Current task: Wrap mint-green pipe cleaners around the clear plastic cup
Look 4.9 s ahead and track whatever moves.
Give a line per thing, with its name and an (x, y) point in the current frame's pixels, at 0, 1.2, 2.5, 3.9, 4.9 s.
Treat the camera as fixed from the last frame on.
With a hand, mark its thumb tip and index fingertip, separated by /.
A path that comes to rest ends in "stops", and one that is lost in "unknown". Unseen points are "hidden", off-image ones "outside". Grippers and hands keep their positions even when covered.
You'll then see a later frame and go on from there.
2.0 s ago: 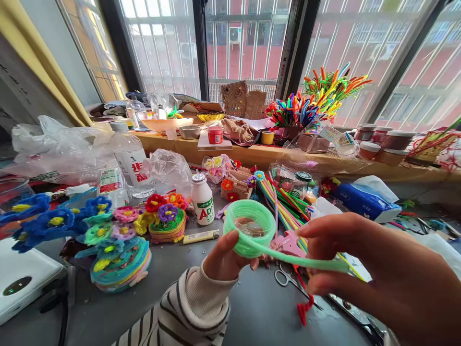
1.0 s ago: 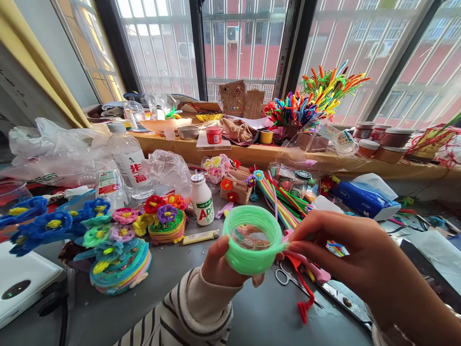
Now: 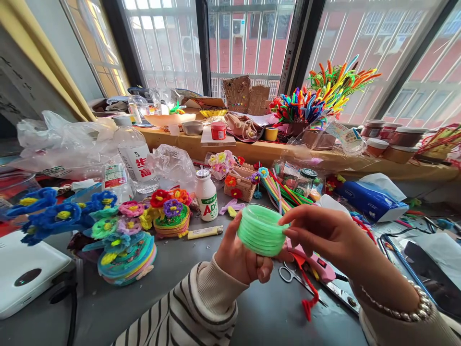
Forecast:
clear plastic cup wrapped in mint-green pipe cleaners: (262, 231) (256, 224) (259, 224) (246, 218) (248, 225)
pink hot glue gun: (308, 259) (308, 259) (308, 259) (308, 259) (310, 233)
left hand: (238, 211)/(280, 237) (251, 225)/(265, 214) (253, 223)/(268, 216) (235, 214)/(263, 218) (244, 251)/(254, 208)
right hand: (284, 233)/(280, 231) (276, 237)/(274, 238) (278, 236)/(276, 236) (303, 219)/(293, 214) (314, 246)/(321, 235)

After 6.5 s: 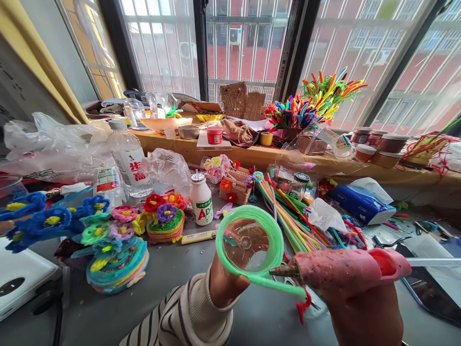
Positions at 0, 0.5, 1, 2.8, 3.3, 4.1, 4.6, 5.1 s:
pink hot glue gun: (347, 270) (347, 279) (349, 280) hidden hidden (357, 270) (356, 268) (358, 266)
left hand: (242, 282)/(258, 221) (250, 277)/(261, 210) (248, 276)/(259, 208) (243, 276)/(256, 212) (240, 280)/(252, 214) (237, 281)/(247, 223) (238, 275)/(249, 212) (240, 276)/(250, 207)
right hand: (315, 267)/(321, 262) (317, 263)/(329, 272) (319, 263)/(326, 272) unknown

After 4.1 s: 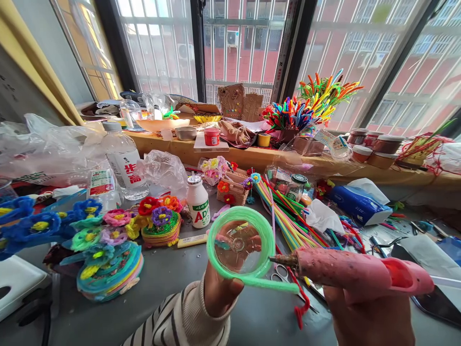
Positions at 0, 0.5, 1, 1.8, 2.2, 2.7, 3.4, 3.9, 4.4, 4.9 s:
clear plastic cup wrapped in mint-green pipe cleaners: (241, 244) (242, 244) (242, 244) (234, 232) (233, 230) (243, 232) (253, 241) (256, 243) stops
pink hot glue gun: (354, 273) (354, 271) (356, 269) (344, 237) (297, 254) (302, 255) stops
left hand: (232, 288)/(244, 227) (233, 282)/(246, 215) (235, 283)/(247, 210) (218, 246)/(251, 223) (216, 240)/(244, 220) (233, 242)/(251, 222) (238, 260)/(260, 230) (241, 243)/(272, 244) (239, 240)/(273, 254) (245, 234)/(278, 254)
right hand: (327, 273)/(343, 275) (331, 270)/(347, 277) (331, 270)/(347, 277) (325, 248)/(333, 253) (296, 261)/(303, 255) (277, 275)/(268, 234) (278, 275)/(269, 253) (277, 265)/(275, 254) (280, 259)/(279, 257) (277, 254)/(277, 255)

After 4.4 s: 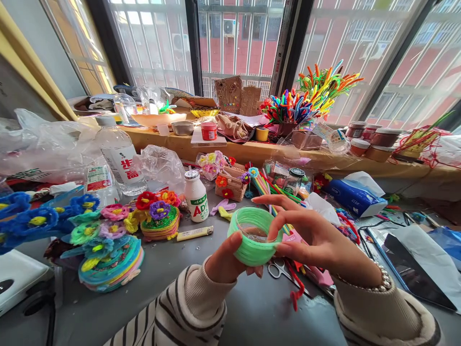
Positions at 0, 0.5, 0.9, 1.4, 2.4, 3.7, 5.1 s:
clear plastic cup wrapped in mint-green pipe cleaners: (254, 235) (253, 235) (253, 234) (251, 228) (236, 220) (237, 222) (244, 226)
left hand: (235, 232)/(268, 245) (241, 226)/(274, 245) (241, 222)/(272, 242) (235, 218)/(268, 237) (247, 230)/(236, 208) (256, 235)/(230, 199) (264, 243)/(237, 206)
right hand: (275, 249)/(273, 247) (272, 244)/(272, 246) (270, 240)/(273, 244) (269, 234)/(267, 237) (256, 233)/(254, 236) (260, 238)/(256, 240) (260, 235)/(252, 242)

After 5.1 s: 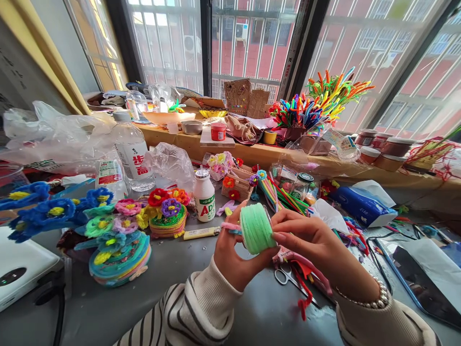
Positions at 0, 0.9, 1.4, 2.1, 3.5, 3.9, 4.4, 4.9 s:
clear plastic cup wrapped in mint-green pipe cleaners: (256, 228) (251, 224) (252, 226) (253, 226) (260, 223) (265, 221) (262, 222) (256, 213)
left hand: (276, 247)/(248, 208) (257, 223)/(258, 218) (261, 228)/(259, 218) (262, 229)/(260, 222) (249, 218)/(257, 216) (262, 230)/(257, 209) (270, 239)/(251, 219) (242, 222)/(257, 212)
right hand: (274, 238)/(265, 245) (270, 234)/(263, 231) (270, 234)/(262, 238) (267, 238)/(264, 242) (281, 228)/(275, 231) (290, 223)/(281, 223) (287, 218)/(277, 217) (274, 237)/(274, 198)

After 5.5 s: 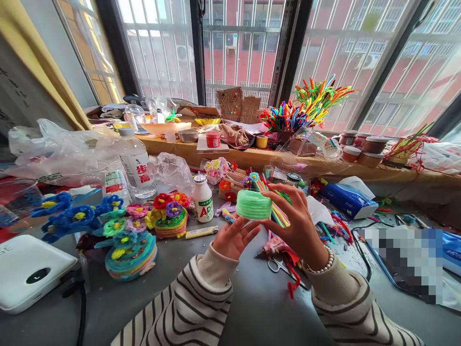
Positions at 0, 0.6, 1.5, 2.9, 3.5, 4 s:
clear plastic cup wrapped in mint-green pipe cleaners: (254, 205) (246, 212) (248, 212) (256, 218) (249, 214) (242, 211)
left hand: (241, 218)/(246, 215) (251, 226)/(247, 211) (227, 220)/(245, 205) (250, 223)/(254, 215) (231, 209)/(261, 217) (224, 209)/(261, 219)
right hand: (263, 216)/(262, 195) (254, 226)/(256, 202) (250, 236)/(253, 201) (263, 217)/(265, 223) (284, 202)/(278, 204) (283, 201)/(277, 207)

